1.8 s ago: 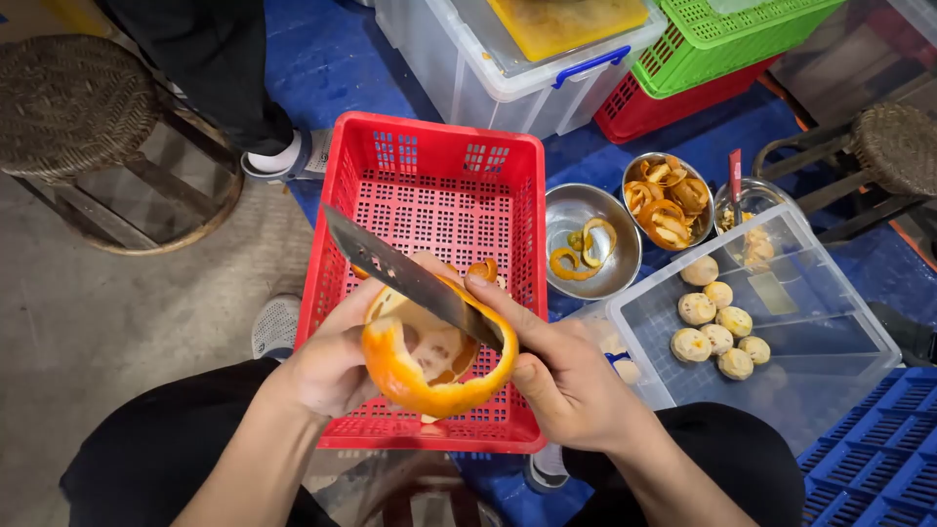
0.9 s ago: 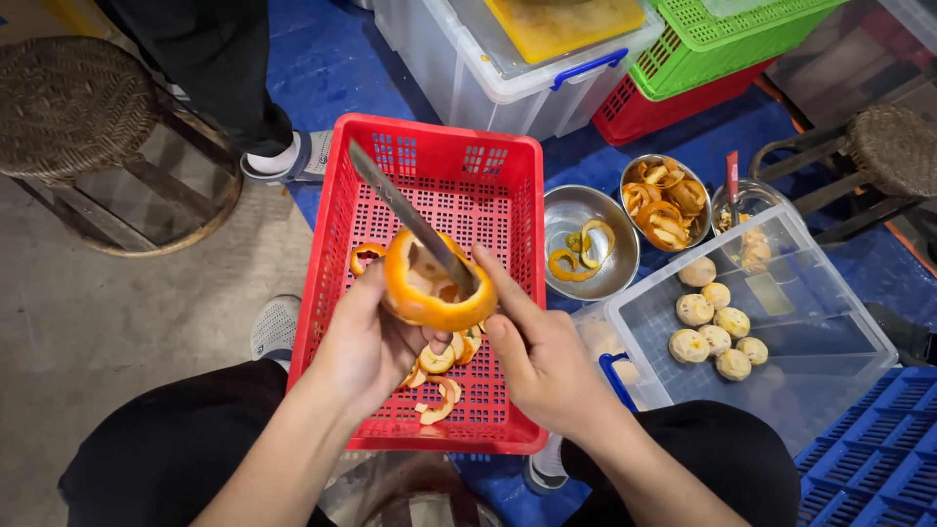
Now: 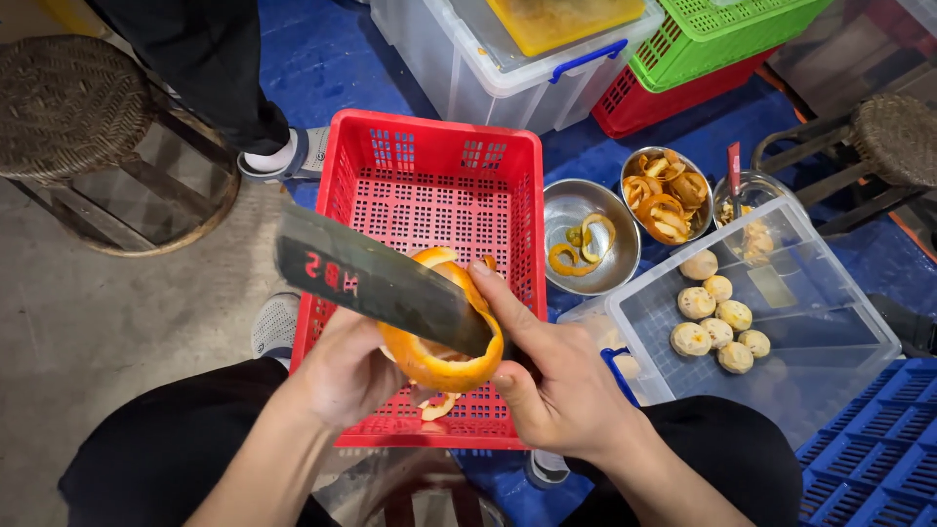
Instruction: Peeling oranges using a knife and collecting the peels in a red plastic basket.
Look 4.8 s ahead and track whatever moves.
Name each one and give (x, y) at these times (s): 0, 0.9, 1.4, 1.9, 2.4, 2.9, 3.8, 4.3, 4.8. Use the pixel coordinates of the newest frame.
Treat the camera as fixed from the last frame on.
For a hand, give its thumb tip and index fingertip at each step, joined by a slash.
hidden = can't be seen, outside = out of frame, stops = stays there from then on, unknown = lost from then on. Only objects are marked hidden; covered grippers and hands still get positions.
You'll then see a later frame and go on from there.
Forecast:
partly peeled orange: (427, 331) (412, 305) (401, 301) (391, 269) (397, 270) (411, 279) (418, 316) (399, 260) (422, 254)
large knife with red handle: (432, 310) (498, 290) (469, 353) (467, 356) (473, 276) (447, 286) (442, 285) (487, 282) (511, 263)
left hand: (423, 328)/(450, 326) (397, 267)/(453, 298) (384, 301)/(413, 265) (388, 266)/(390, 244) (408, 281)/(401, 234) (425, 298)/(414, 251) (415, 321)/(443, 286) (356, 276)/(389, 234) (403, 262)/(411, 216)
right hand: (497, 370)/(483, 269) (524, 279)/(543, 378) (480, 324)/(489, 398) (475, 334)/(431, 367) (506, 331)/(494, 268) (481, 340)/(480, 264) (491, 353)/(488, 278) (518, 308)/(472, 342) (540, 288)/(494, 267)

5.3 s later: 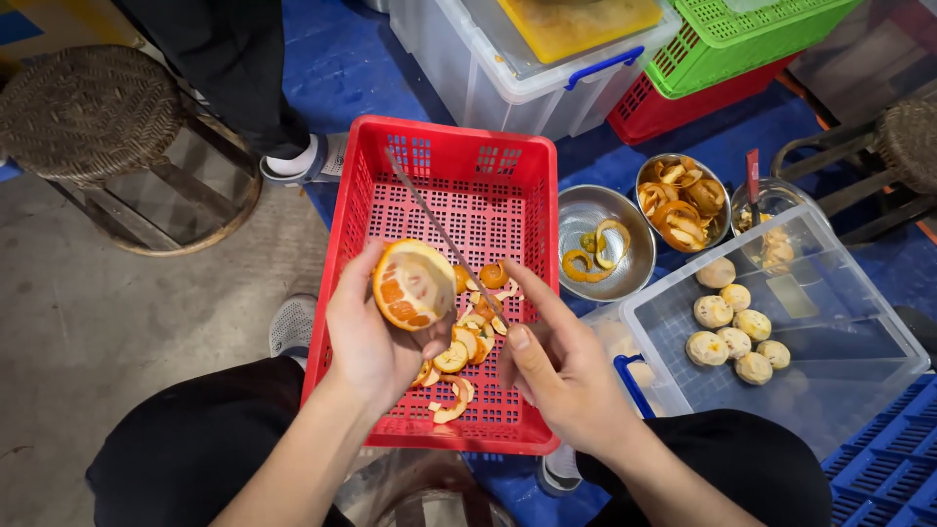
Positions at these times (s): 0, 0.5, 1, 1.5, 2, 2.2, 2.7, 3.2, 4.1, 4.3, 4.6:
partly peeled orange: (414, 284) (427, 280) (435, 295) (462, 345) (416, 271) (417, 272) (430, 285) (430, 285) (437, 298) (438, 307) (446, 314)
large knife with red handle: (468, 274) (447, 303) (440, 313) (472, 268) (499, 250) (495, 249) (466, 287) (458, 293) (437, 312) (439, 306) (464, 269)
left hand: (380, 240)/(438, 275) (389, 250)/(429, 243) (401, 255)/(447, 269) (455, 288)/(494, 288) (376, 265)/(444, 258) (382, 255)/(456, 269) (371, 237)/(463, 281) (391, 260)/(460, 303) (432, 278)/(452, 255) (413, 272)/(458, 260) (406, 275)/(456, 269)
right hand: (512, 332)/(503, 264) (490, 355)/(506, 266) (484, 366)/(497, 273) (514, 337)/(504, 270) (535, 304)/(494, 286) (533, 309)/(523, 246) (511, 339)/(520, 254) (504, 346)/(516, 257) (484, 370)/(500, 283) (489, 373)/(496, 287) (509, 355)/(494, 285)

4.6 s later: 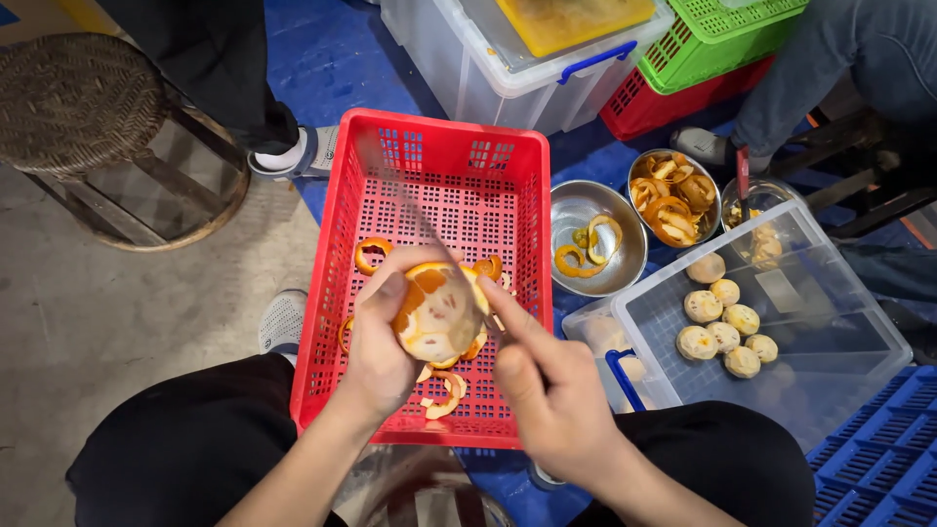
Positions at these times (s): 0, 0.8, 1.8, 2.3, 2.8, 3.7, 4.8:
partly peeled orange: (438, 312) (426, 282) (440, 262) (483, 285) (449, 272) (450, 286) (442, 278)
large knife with red handle: (457, 266) (531, 281) (516, 285) (553, 286) (483, 262) (443, 293) (446, 315)
left hand: (397, 272)/(448, 266) (395, 250)/(448, 246) (459, 288)/(424, 222) (497, 323)/(477, 239) (429, 264)/(457, 254) (438, 294)/(470, 283) (417, 283)/(445, 253)
right hand: (502, 354)/(487, 283) (558, 286)/(559, 380) (540, 280)/(470, 301) (511, 304)/(519, 318) (543, 321)/(518, 248) (491, 343)/(502, 262) (514, 365)/(507, 274)

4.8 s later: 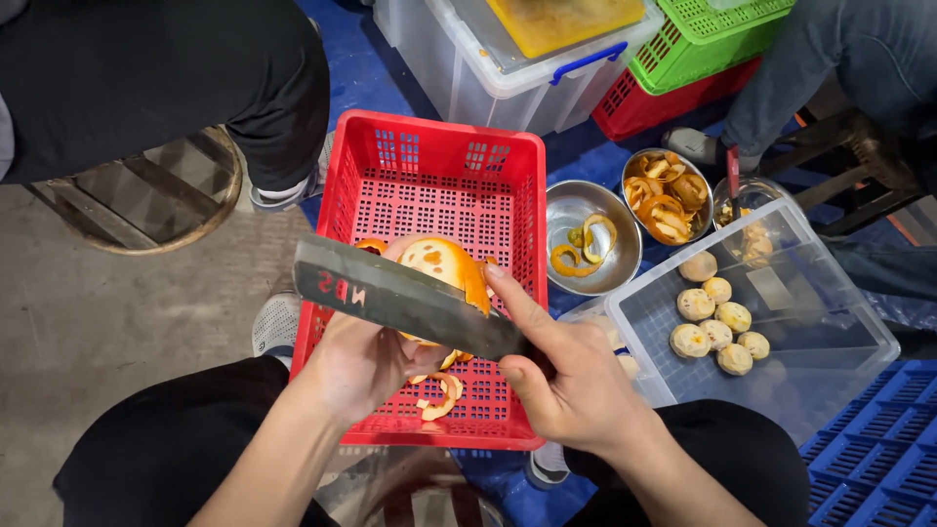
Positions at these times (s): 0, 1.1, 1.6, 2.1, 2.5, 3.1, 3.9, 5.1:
partly peeled orange: (435, 278) (448, 329) (444, 289) (428, 288) (429, 288) (433, 299) (442, 353) (422, 276)
large knife with red handle: (439, 315) (462, 291) (460, 262) (446, 269) (439, 287) (441, 287) (449, 305) (497, 296)
left hand: (410, 283)/(438, 253) (444, 320)/(473, 291) (423, 252)/(464, 260) (410, 259)/(453, 268) (409, 269)/(449, 273) (420, 278)/(458, 291) (439, 348)/(478, 325) (422, 301)/(424, 253)
right hand: (507, 363)/(499, 273) (525, 344)/(495, 277) (500, 313)/(491, 248) (499, 337)/(494, 255) (500, 349)/(496, 264) (506, 355)/(499, 261) (528, 376)/(498, 281) (513, 302)/(478, 343)

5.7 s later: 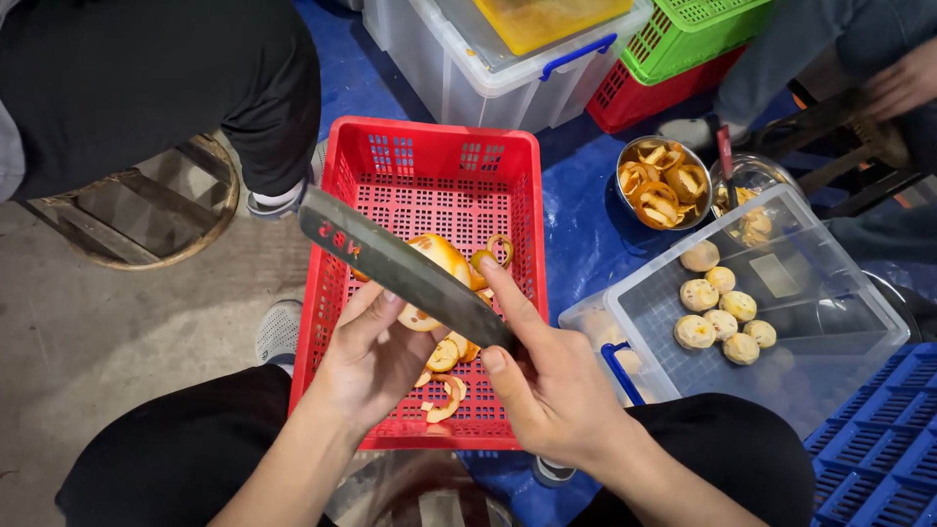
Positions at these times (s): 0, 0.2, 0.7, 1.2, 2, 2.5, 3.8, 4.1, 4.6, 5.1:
partly peeled orange: (426, 281) (427, 287) (425, 294) (427, 305) (442, 318) (430, 289) (428, 314) (451, 330) (384, 273) (392, 266)
large knife with red handle: (439, 293) (440, 291) (436, 288) (442, 277) (460, 272) (449, 269) (446, 255) (510, 265) (485, 307) (493, 293)
left hand: (404, 285)/(438, 278) (399, 285)/(445, 266) (403, 277)/(446, 263) (400, 290)/(456, 281) (427, 328)/(466, 281) (385, 265)/(453, 256) (384, 294)/(457, 276) (413, 315)/(480, 314) (337, 263)/(413, 252) (393, 274)/(409, 248)
right hand: (489, 353)/(491, 262) (488, 350)/(491, 261) (476, 345)/(482, 254) (486, 342)/(478, 259) (513, 337)/(477, 268) (497, 338)/(489, 255) (519, 346)/(479, 272) (540, 312)/(496, 250) (495, 293)/(512, 371) (507, 280)/(460, 304)

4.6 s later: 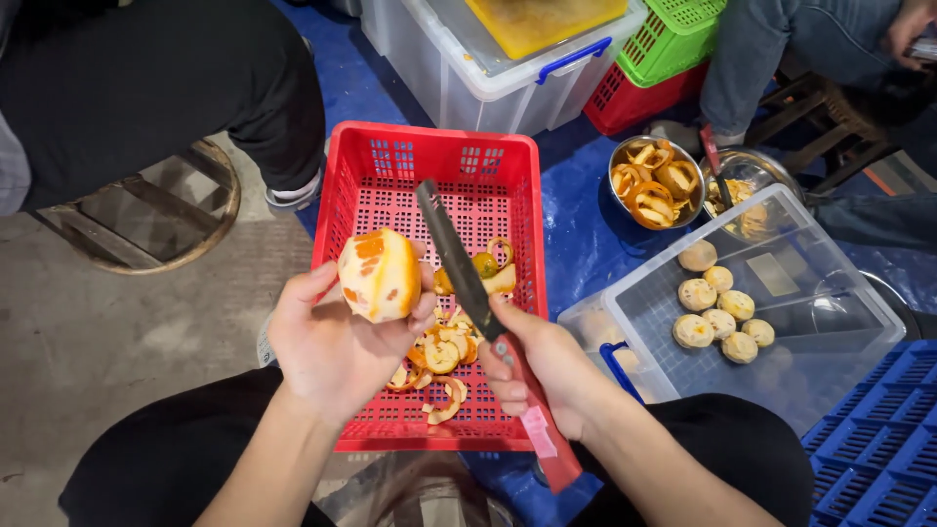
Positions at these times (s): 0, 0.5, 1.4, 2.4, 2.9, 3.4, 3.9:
partly peeled orange: (381, 275) (388, 268) (425, 292) (427, 292) (431, 298) (437, 317) (418, 297)
large knife with red handle: (480, 307) (488, 294) (455, 270) (428, 318) (427, 314) (438, 294) (429, 303)
left hand: (335, 266)/(409, 254) (389, 276)/(406, 251) (440, 330)/(425, 240) (451, 340)/(449, 285) (426, 311)/(438, 275) (465, 361)/(461, 285) (447, 331)/(433, 261)
right hand: (489, 293)/(507, 369) (501, 281)/(456, 305) (495, 316)/(476, 251) (482, 362)/(471, 278) (481, 365)/(471, 279) (491, 347)/(474, 274) (478, 352)/(472, 267)

